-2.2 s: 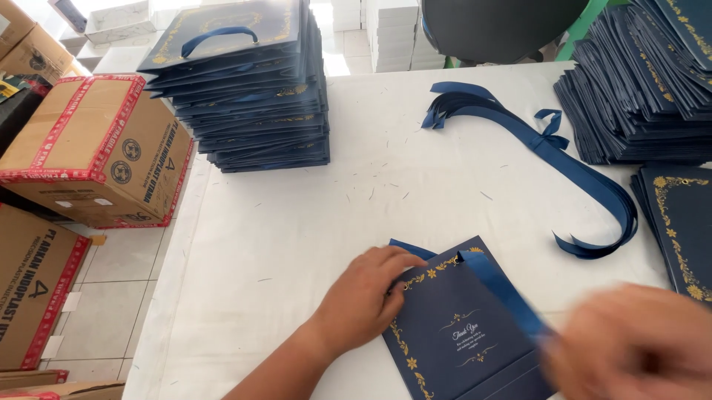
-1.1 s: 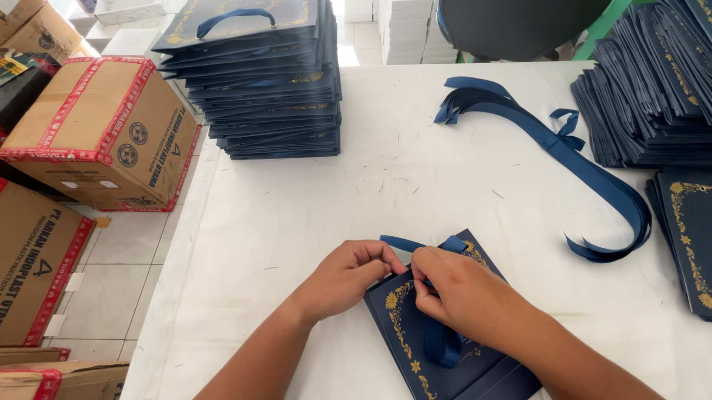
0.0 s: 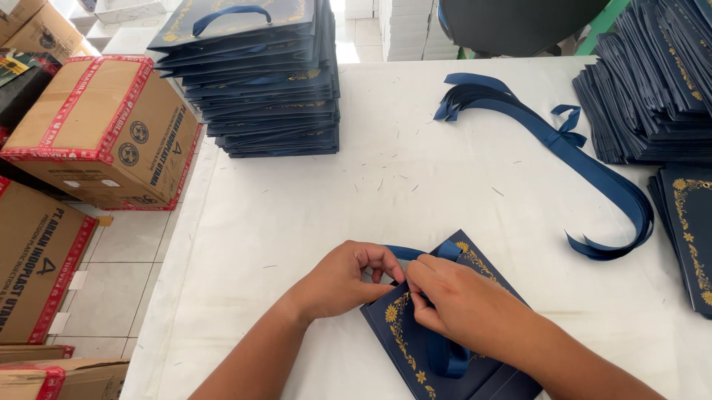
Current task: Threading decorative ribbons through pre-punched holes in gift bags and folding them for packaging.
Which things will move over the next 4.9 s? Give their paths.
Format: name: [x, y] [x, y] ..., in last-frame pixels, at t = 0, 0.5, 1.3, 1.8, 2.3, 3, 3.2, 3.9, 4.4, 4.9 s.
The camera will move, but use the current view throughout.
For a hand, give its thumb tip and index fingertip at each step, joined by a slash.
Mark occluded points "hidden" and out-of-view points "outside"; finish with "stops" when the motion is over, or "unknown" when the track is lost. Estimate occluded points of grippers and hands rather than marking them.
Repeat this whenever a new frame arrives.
navy gift bag with gold floral border: [451, 327] [452, 328] [446, 348] [439, 346] [437, 354] [422, 348] [417, 345] [414, 345] [412, 335] [412, 335]
blue satin ribbon: [447, 353] [449, 355] [402, 311] [409, 327] [424, 325] [406, 311] [400, 283] [397, 279] [399, 278] [397, 257]
left hand: [391, 287]/[401, 286] [390, 285]/[399, 284] [352, 236]/[358, 228] [387, 250]/[351, 264] [370, 256]/[363, 265] [367, 256]/[353, 261] [356, 242]/[348, 248] [361, 245]/[350, 256] [369, 220]/[347, 228] [377, 176]/[376, 170]
right hand: [422, 292]/[428, 300] [416, 292]/[424, 299] [397, 300]/[402, 291] [417, 246]/[430, 249] [410, 235]/[416, 244] [417, 248]/[429, 253] [419, 228]/[423, 234] [415, 241]/[426, 248] [408, 204]/[422, 207] [393, 189]/[389, 185]

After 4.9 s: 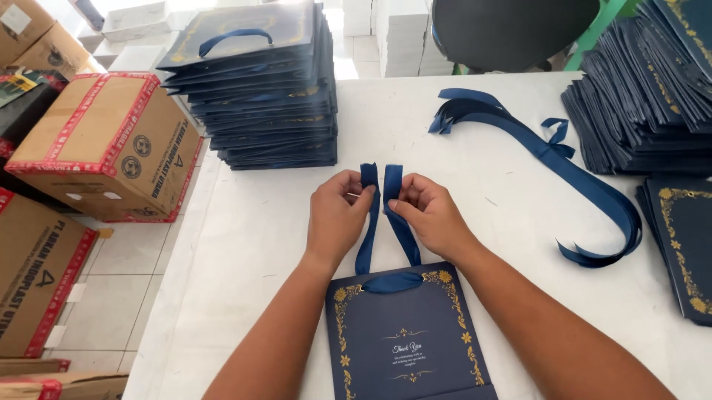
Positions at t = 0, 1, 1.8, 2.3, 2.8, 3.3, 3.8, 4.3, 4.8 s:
navy gift bag with gold floral border: [408, 344] [408, 344] [408, 344] [408, 344] [398, 316] [421, 279] [425, 270] [420, 279] [419, 283]
blue satin ribbon: [393, 267] [392, 260] [392, 263] [385, 257] [368, 222] [372, 215] [376, 224] [372, 221] [373, 228]
left hand: [373, 188]/[371, 183] [372, 184]/[378, 187] [393, 206]/[393, 199] [369, 181]/[375, 183] [333, 165]/[345, 166] [367, 208]/[356, 169] [369, 218]/[360, 174] [365, 215]/[344, 146] [367, 220]/[348, 153]
right hand: [389, 201]/[385, 198] [382, 193]/[379, 202] [376, 211]/[378, 216] [371, 219]/[376, 201] [370, 222]/[374, 224] [372, 213]/[373, 207] [376, 219]/[376, 220] [375, 209]/[380, 216] [377, 216]/[378, 221]

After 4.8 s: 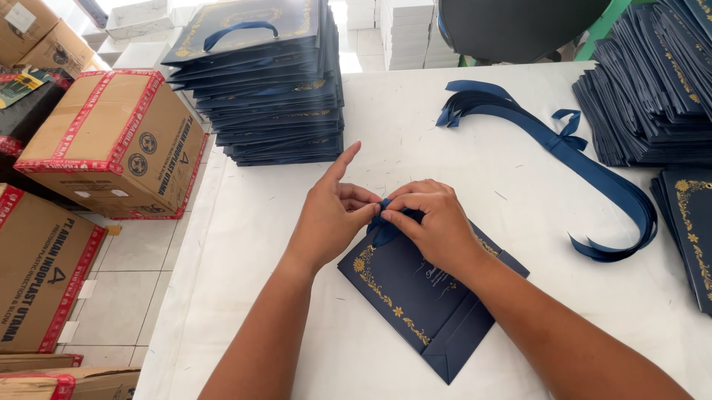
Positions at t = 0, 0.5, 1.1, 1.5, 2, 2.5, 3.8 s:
navy gift bag with gold floral border: [432, 278] [433, 278] [437, 281] [446, 282] [455, 294] stops
blue satin ribbon: [384, 222] [384, 222] [389, 225] [397, 219] [406, 221] [404, 221] [403, 235]
left hand: [377, 214]/[357, 147] [381, 210]/[360, 152] [383, 207]/[334, 130] [359, 177]/[344, 148] [400, 194]/[400, 185] [383, 181]/[387, 180] [412, 213]/[416, 199]
right hand: [387, 210]/[388, 215] [388, 209]/[390, 213] [389, 209]/[386, 200] [401, 197]/[399, 191] [404, 191]/[405, 189] [402, 195]/[402, 192] [396, 195]/[399, 192]

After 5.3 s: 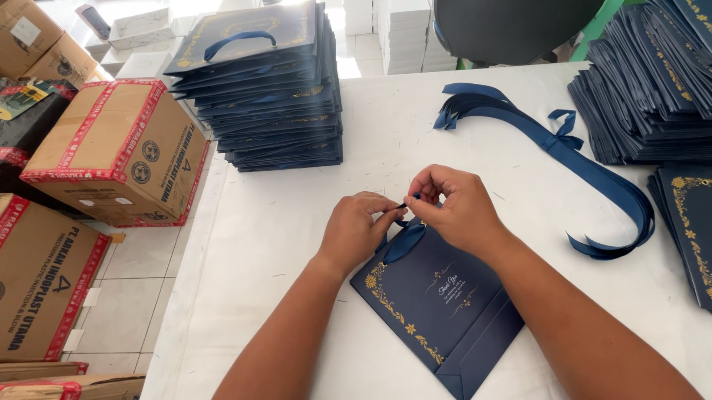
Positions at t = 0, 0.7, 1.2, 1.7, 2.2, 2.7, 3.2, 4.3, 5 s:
navy gift bag with gold floral border: [445, 296] [499, 287] [531, 337] [527, 338] [509, 327] [523, 269] [421, 303] [453, 303] [453, 303]
blue satin ribbon: [404, 236] [535, 210] [561, 379] [478, 333] [499, 333] [511, 274] hidden hidden hidden
blue satin ribbon: hidden hidden hidden hidden hidden hidden hidden [488, 267] [550, 246]
left hand: [398, 210]/[404, 207] [433, 240]/[440, 240] [502, 391]/[476, 318] [488, 394]/[473, 311] [436, 338]/[457, 302] [436, 277]/[421, 219] [380, 268]/[392, 227] [458, 299]/[447, 257] [427, 258]/[431, 254]
right hand: [410, 200]/[412, 197] [660, 133]/[652, 127] outside/[618, 362] outside/[487, 327] [606, 393]/[563, 227] [572, 304]/[549, 270] [547, 187]/[562, 182] [496, 265]/[508, 268] [420, 258]/[416, 225]

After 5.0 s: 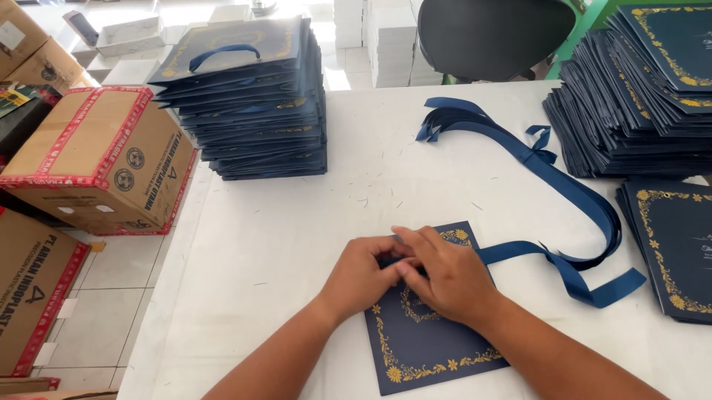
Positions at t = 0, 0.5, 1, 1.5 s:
left hand: [407, 262]/[411, 259] [402, 239]/[402, 219] [408, 246]/[410, 238] [400, 241]/[405, 240]
right hand: [401, 262]/[397, 230] [419, 243]/[415, 239] stops

